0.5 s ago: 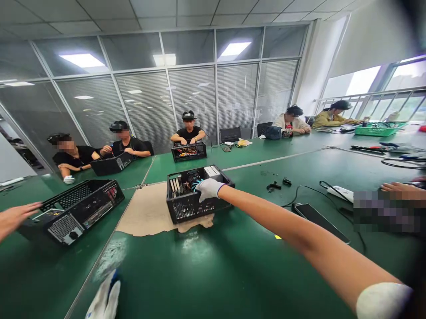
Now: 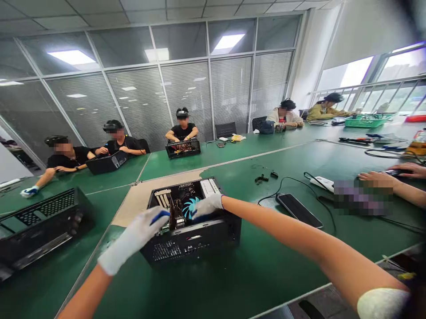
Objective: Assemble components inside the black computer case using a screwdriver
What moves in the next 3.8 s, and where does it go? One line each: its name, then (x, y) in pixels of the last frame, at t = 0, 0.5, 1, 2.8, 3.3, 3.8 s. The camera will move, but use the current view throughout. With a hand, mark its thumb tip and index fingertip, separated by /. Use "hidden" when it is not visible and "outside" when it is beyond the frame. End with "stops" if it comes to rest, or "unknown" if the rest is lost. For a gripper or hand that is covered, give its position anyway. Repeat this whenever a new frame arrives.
black computer case with blue fan: (190, 222) (189, 224) (191, 221) (162, 253) (65, 232) (65, 232)
black computer case with red motherboard: (183, 148) (183, 148) (183, 148) (183, 148) (185, 182) (187, 184)
left hand: (164, 220)/(164, 221) (177, 228)/(181, 228) (178, 228)/(181, 230) (147, 247)/(153, 243) (141, 259)/(144, 244) (146, 247)/(143, 237)

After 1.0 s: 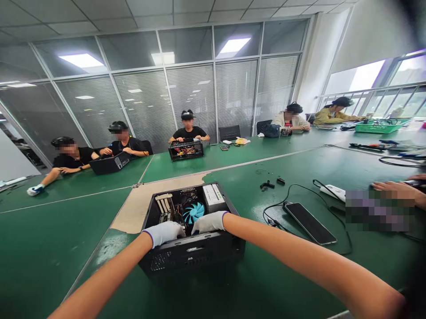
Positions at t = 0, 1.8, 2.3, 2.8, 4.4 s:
black computer case with blue fan: (192, 229) (160, 264) (60, 238) (60, 238) hidden
black computer case with red motherboard: (186, 151) (186, 151) (187, 186) (189, 189) (192, 235)
left hand: (178, 237)/(181, 239) (144, 258)/(152, 253) (138, 269)/(142, 252) (144, 256)/(141, 245) (189, 217)/(190, 214)
right hand: (199, 232)/(197, 242) (199, 264)/(188, 245) (172, 196)/(165, 190) (191, 187)/(182, 182) (203, 204)/(201, 203)

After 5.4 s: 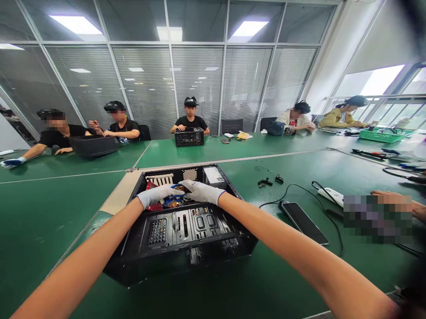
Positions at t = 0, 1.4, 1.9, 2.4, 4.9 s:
black computer case with red motherboard: (183, 223) hidden (73, 200) (73, 200) hidden
black computer case with perforated panel: (189, 138) (189, 138) (189, 138) (189, 138) (190, 206)
left hand: (187, 194)/(186, 194) (137, 238)/(147, 230) (191, 222)/(193, 217) unknown

